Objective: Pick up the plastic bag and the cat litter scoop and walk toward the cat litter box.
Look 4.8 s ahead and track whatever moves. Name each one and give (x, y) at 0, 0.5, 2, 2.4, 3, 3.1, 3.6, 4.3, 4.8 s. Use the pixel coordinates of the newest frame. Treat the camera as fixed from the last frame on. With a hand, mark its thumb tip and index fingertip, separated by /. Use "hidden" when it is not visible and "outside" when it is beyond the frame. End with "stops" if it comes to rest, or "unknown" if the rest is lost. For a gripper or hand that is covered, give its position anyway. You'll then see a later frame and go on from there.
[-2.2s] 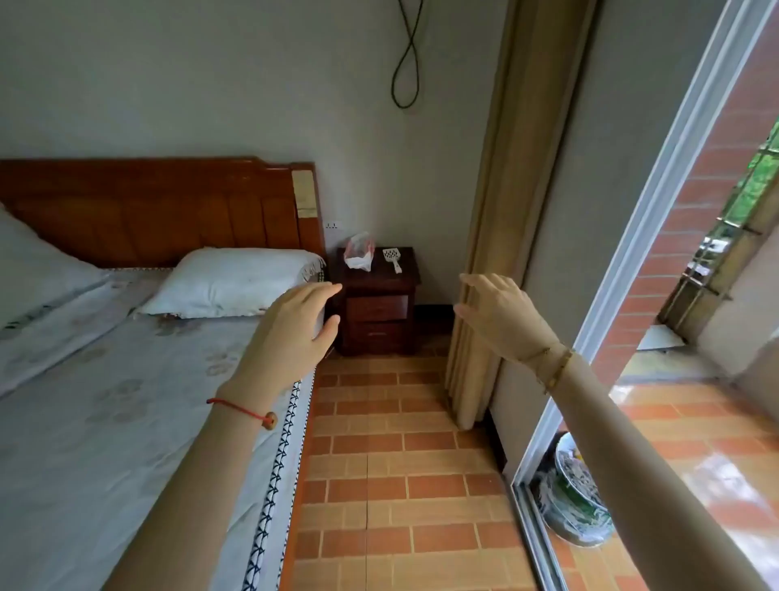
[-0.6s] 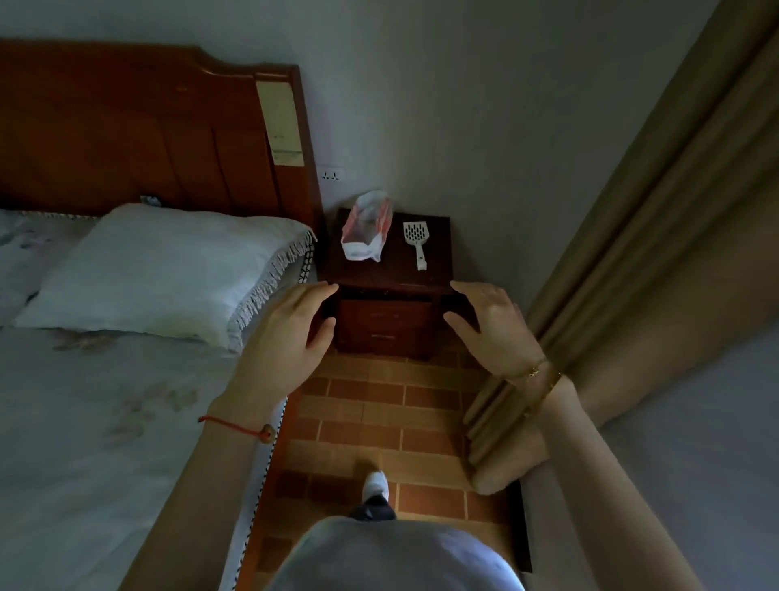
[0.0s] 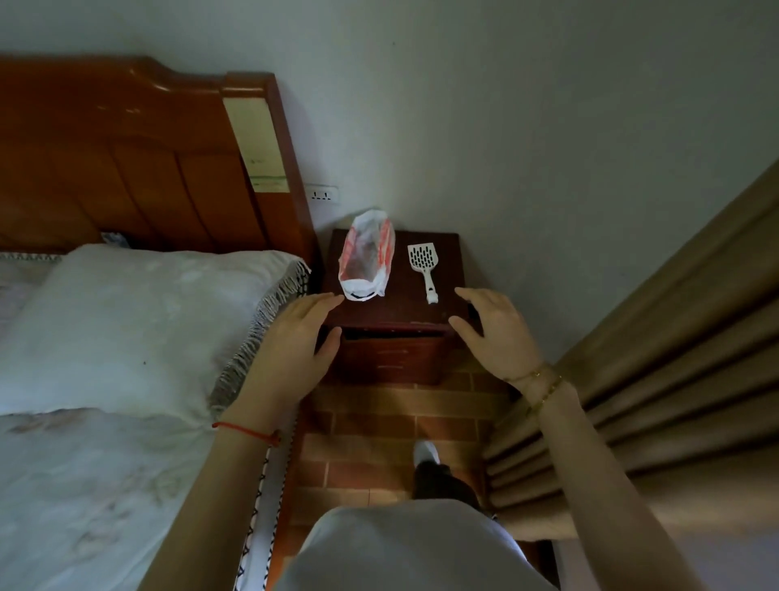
white plastic bag with red print: (366, 256) (366, 256) (368, 253) (366, 254) (362, 239) (358, 237) (339, 245) (335, 320) (335, 457)
white slotted litter scoop: (425, 268) (425, 268) (425, 265) (425, 267) (421, 250) (418, 245) (394, 233) (346, 283) (312, 394)
left hand: (334, 330)/(338, 297) (359, 251)/(361, 232) (364, 272)/(353, 293) (355, 282)/(352, 298) (343, 261)/(339, 264) (339, 257)/(337, 258) (322, 263)/(321, 261) (335, 366)/(336, 357) (368, 535)/(367, 526)
right hand: (454, 319)/(459, 291) (440, 236)/(442, 219) (422, 275)/(435, 273) (423, 280)/(433, 277) (416, 259)/(425, 262) (414, 254)/(422, 257) (396, 245)/(402, 246) (367, 292)/(369, 287) (343, 393)/(341, 387)

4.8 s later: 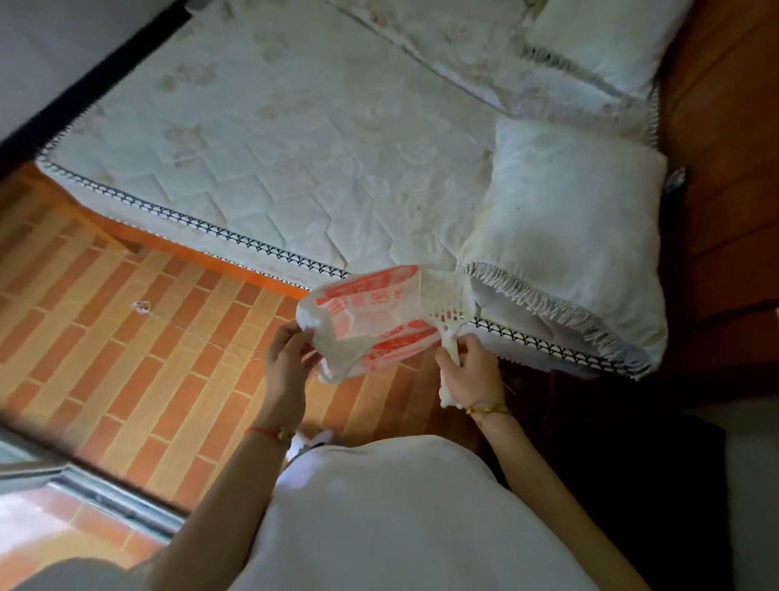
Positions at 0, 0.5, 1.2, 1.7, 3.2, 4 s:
white plastic bag with red print: (375, 319) (166, 310) outside outside outside outside
white slotted litter scoop: (447, 322) (251, 290) (67, 253) outside outside outside
left hand: (311, 334)/(315, 333) (99, 341)/(96, 339) outside outside outside outside
right hand: (438, 349)/(447, 351) (245, 319)/(262, 320) (79, 280)/(92, 275) outside outside outside

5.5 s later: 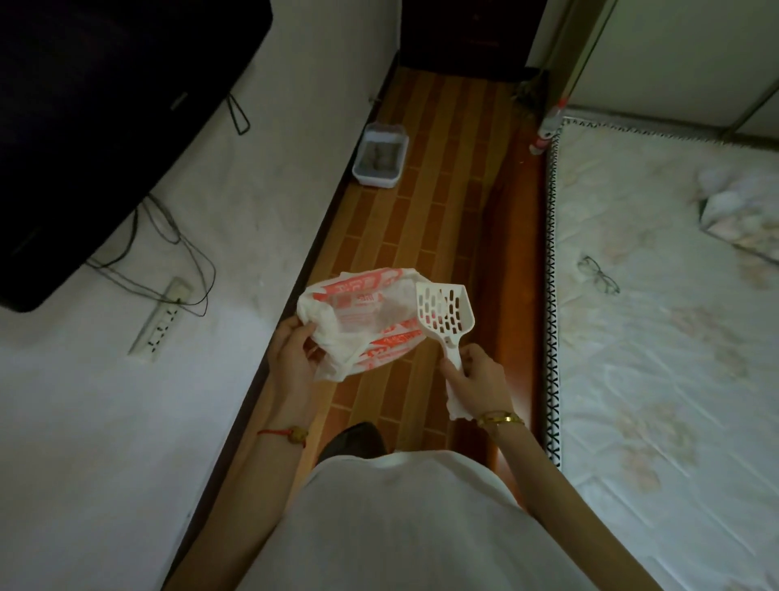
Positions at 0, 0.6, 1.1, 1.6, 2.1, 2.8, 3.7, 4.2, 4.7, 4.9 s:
white plastic bag with red print: (363, 320) (395, 176) (436, 103) (477, 50) (463, 22) outside outside outside (387, 32) (382, 62)
white slotted litter scoop: (448, 333) (458, 192) (486, 126) (520, 62) (498, 35) outside outside outside (387, 23) (381, 56)
left hand: (316, 325)/(315, 317) (362, 171)/(363, 169) (407, 93)/(412, 88) (450, 48)/(452, 45) (438, 24)/(442, 14) outside outside outside/(403, 2) (400, 38)/(398, 35) (396, 69)/(395, 64)
right hand: (442, 359)/(452, 359) (451, 206)/(460, 216) (479, 138)/(484, 148) (518, 75)/(524, 81) (498, 44)/(503, 51) outside outside outside (397, 22)/(398, 23) (392, 55)/(392, 53)

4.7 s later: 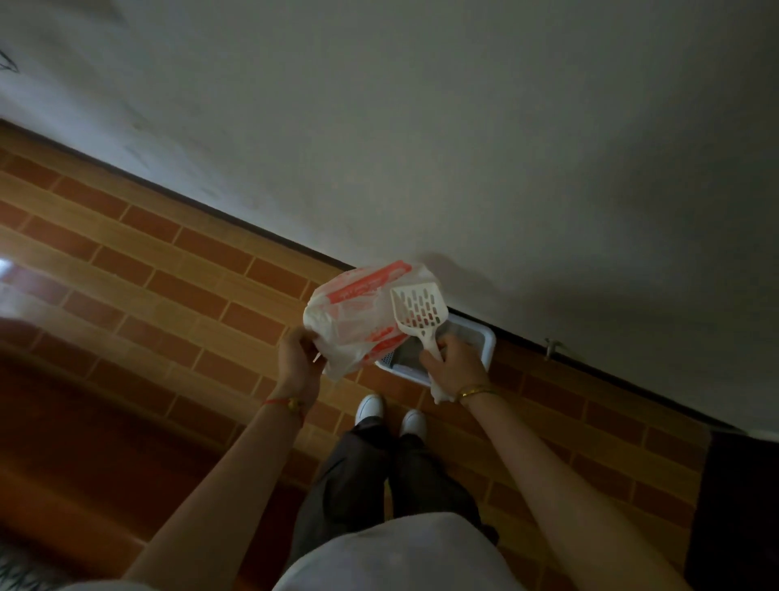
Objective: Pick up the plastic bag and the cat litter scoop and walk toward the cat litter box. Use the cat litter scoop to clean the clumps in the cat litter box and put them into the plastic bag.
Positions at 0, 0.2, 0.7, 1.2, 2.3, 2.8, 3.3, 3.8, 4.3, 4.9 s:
white slotted litter scoop: (422, 327) (406, 319) (382, 316) (372, 311) (421, 331) (442, 351) (425, 346) (429, 344) (434, 342) (397, 331)
brown litter clump: hidden hidden hidden hidden (415, 344) (415, 344) (415, 344) (417, 338) (423, 332) (385, 325)
left hand: (317, 338)/(318, 335) (318, 336)/(322, 332) (328, 348)/(330, 335) (338, 351)/(336, 348) (368, 351)/(369, 345) (394, 352)/(398, 350) (391, 354)/(395, 352) (387, 352)/(391, 350) (393, 356)/(396, 353) (353, 346)/(356, 339)
right hand: (422, 353)/(432, 358) (406, 345)/(416, 346) (384, 333)/(392, 329) (377, 324)/(381, 320) (426, 344)/(429, 341) (447, 358)/(452, 361) (428, 352)/(433, 354) (435, 353)/(437, 357) (439, 354)/(440, 357) (406, 340)/(407, 341)

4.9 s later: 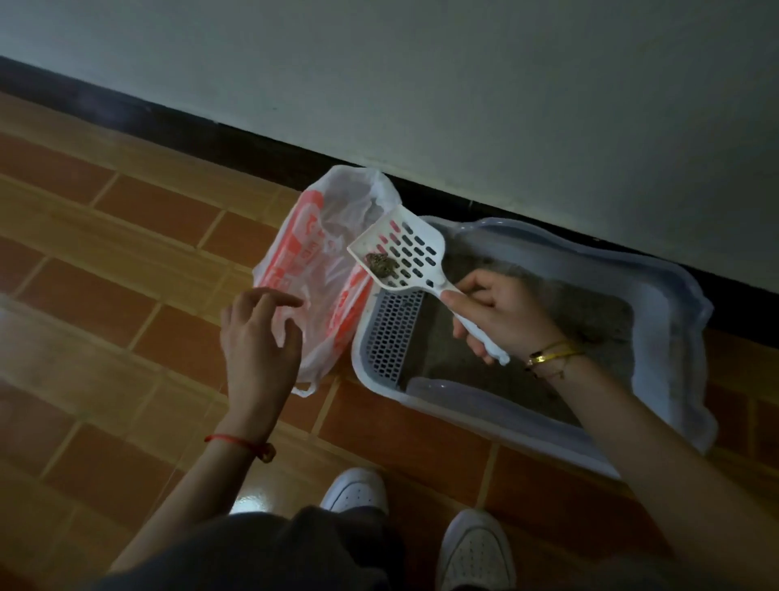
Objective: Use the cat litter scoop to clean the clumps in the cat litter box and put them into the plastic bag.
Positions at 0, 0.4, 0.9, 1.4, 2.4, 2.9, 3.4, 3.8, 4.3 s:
white slotted litter scoop: (415, 266) (353, 257) (352, 246) (496, 273) (522, 334) (532, 309) (542, 293) (539, 290) (415, 263)
brown litter clump: (381, 263) (341, 267) (334, 298) stops
brown litter clump: hidden hidden hidden (493, 312) (493, 312) (509, 288) (522, 285) (509, 280) (390, 264)
left hand: (288, 324)/(296, 303) (270, 344)/(268, 307) (285, 341)/(271, 294) (313, 330)/(311, 293) (409, 368)/(422, 367) (408, 368)/(420, 373) (409, 368)/(420, 375) (409, 369)/(422, 373) (282, 324)/(295, 304)
right hand: (445, 290)/(448, 298) (381, 280)/(391, 281) (397, 277)/(390, 249) (529, 306)/(530, 304) (542, 344)/(538, 333) (564, 341)/(559, 327) (590, 339)/(582, 321) (580, 333)/(574, 315) (455, 287)/(448, 272)

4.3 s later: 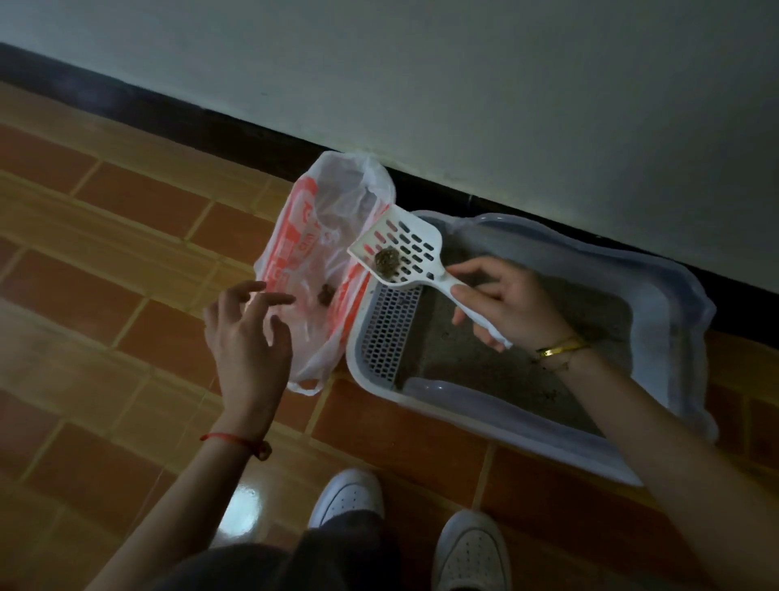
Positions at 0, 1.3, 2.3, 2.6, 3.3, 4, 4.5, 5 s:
white slotted litter scoop: (414, 261) (497, 276) (598, 369) (568, 347) (574, 319) (569, 308) (487, 280) (364, 257)
brown litter clump: (387, 261) (312, 297) stops
brown litter clump: hidden hidden (559, 326) (556, 322) (561, 292) (547, 285) (461, 277) (346, 263)
left hand: (274, 322)/(287, 301) (362, 327)/(376, 310) (438, 348)/(453, 344) (434, 349)/(451, 347) (416, 345)/(432, 337) (411, 354)/(430, 344) (343, 328)/(360, 312) (291, 345)/(308, 329)
right hand: (455, 286)/(448, 269) (549, 304)/(536, 280) (625, 374)/(613, 365) (593, 356)/(585, 344) (624, 367)/(611, 342) (617, 357)/(608, 328) (539, 320)/(526, 295) (404, 279)/(398, 258)

